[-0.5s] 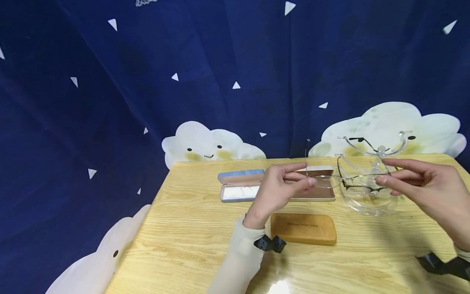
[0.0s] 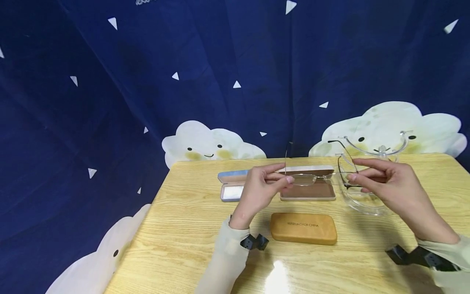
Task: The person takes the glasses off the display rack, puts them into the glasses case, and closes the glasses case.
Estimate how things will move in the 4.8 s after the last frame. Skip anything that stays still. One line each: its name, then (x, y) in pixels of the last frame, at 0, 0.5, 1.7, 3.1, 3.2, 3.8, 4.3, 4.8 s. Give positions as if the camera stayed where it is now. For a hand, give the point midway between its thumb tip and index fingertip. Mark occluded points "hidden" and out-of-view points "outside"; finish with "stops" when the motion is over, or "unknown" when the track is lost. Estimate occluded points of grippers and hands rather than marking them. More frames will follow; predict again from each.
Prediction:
thin metal-framed glasses: (320, 178) (301, 179) (302, 181) stops
left hand: (292, 171) (275, 172) (276, 173) stops
right hand: (353, 168) (330, 168) (329, 171) (328, 178) stops

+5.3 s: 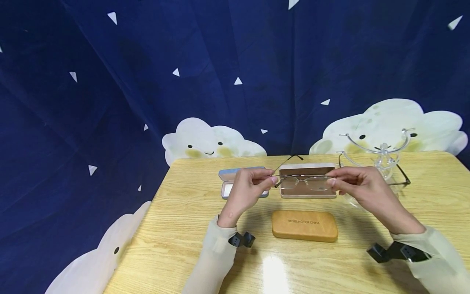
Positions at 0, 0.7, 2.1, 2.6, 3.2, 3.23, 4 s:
left hand: (278, 175) (280, 179) (281, 178) (281, 178) (285, 183) (285, 183) (282, 184)
right hand: (328, 179) (328, 178) (328, 175) (325, 177) (323, 181) (323, 181) (319, 187)

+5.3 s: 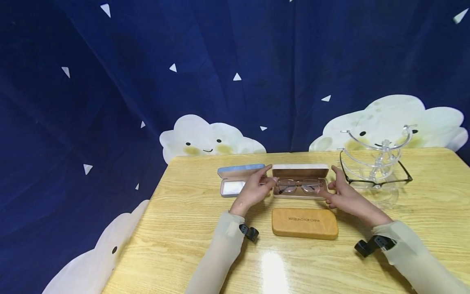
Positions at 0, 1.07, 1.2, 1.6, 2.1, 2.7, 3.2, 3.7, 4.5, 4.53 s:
left hand: (277, 170) (275, 174) (274, 175) (274, 187) (277, 182) (278, 181) (276, 177) (294, 175) (327, 173) (328, 173)
right hand: (324, 178) (321, 171) (321, 172) (322, 184) (320, 182) (319, 182) (323, 185) (341, 193) (386, 185) (388, 184)

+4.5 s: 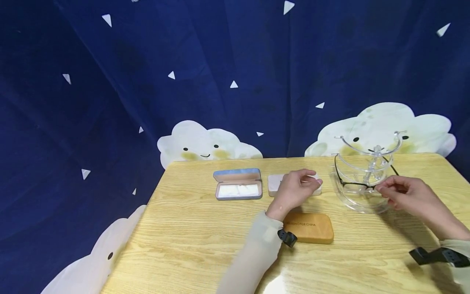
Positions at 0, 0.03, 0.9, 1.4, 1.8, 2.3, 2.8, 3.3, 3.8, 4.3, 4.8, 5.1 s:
black-framed glasses: (370, 187) (370, 187) (370, 187) (370, 187) (370, 188) (371, 188) (373, 190) (376, 191) (377, 191) (382, 193) (353, 189) (333, 188)
left hand: (322, 177) (323, 177) (343, 177) (346, 179) (348, 181) (348, 179) (345, 181) (345, 180) (344, 181) (345, 182) (322, 179) (304, 176)
right hand: (379, 189) (380, 187) (404, 174) (404, 175) (400, 177) (400, 177) (407, 181) (414, 180) (416, 182) (425, 182) (391, 183) (365, 180)

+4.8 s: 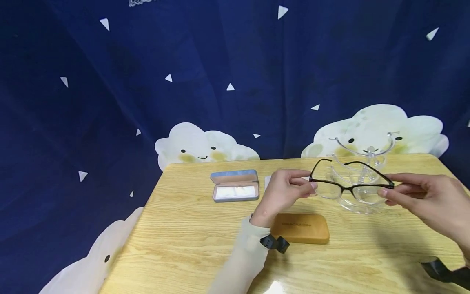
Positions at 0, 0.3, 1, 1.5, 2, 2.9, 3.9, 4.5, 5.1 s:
black-framed glasses: (347, 189) (328, 188) (296, 183) (284, 177) (283, 178) (283, 179) (282, 177) stops
left hand: (317, 179) (299, 177) (269, 173) (259, 171) stops
right hand: (384, 183) (359, 181) (324, 175) (309, 167) (308, 169) (307, 173) (308, 171) stops

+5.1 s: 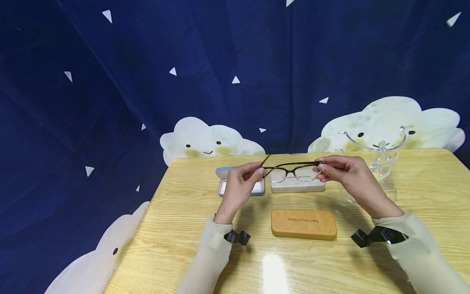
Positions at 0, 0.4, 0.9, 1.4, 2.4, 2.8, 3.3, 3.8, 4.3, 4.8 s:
black-framed glasses: (290, 171) (291, 172) (282, 172) (258, 173) (239, 179) (239, 181) (239, 181) (241, 182) (241, 182) (236, 186)
left hand: (266, 167) (267, 168) (259, 168) (238, 169) (223, 178) (226, 178) (226, 179) (221, 177) (220, 170) (218, 173)
right hand: (318, 165) (318, 165) (310, 166) (284, 168) (259, 174) (259, 177) (258, 177) (263, 172) (259, 165) (258, 173)

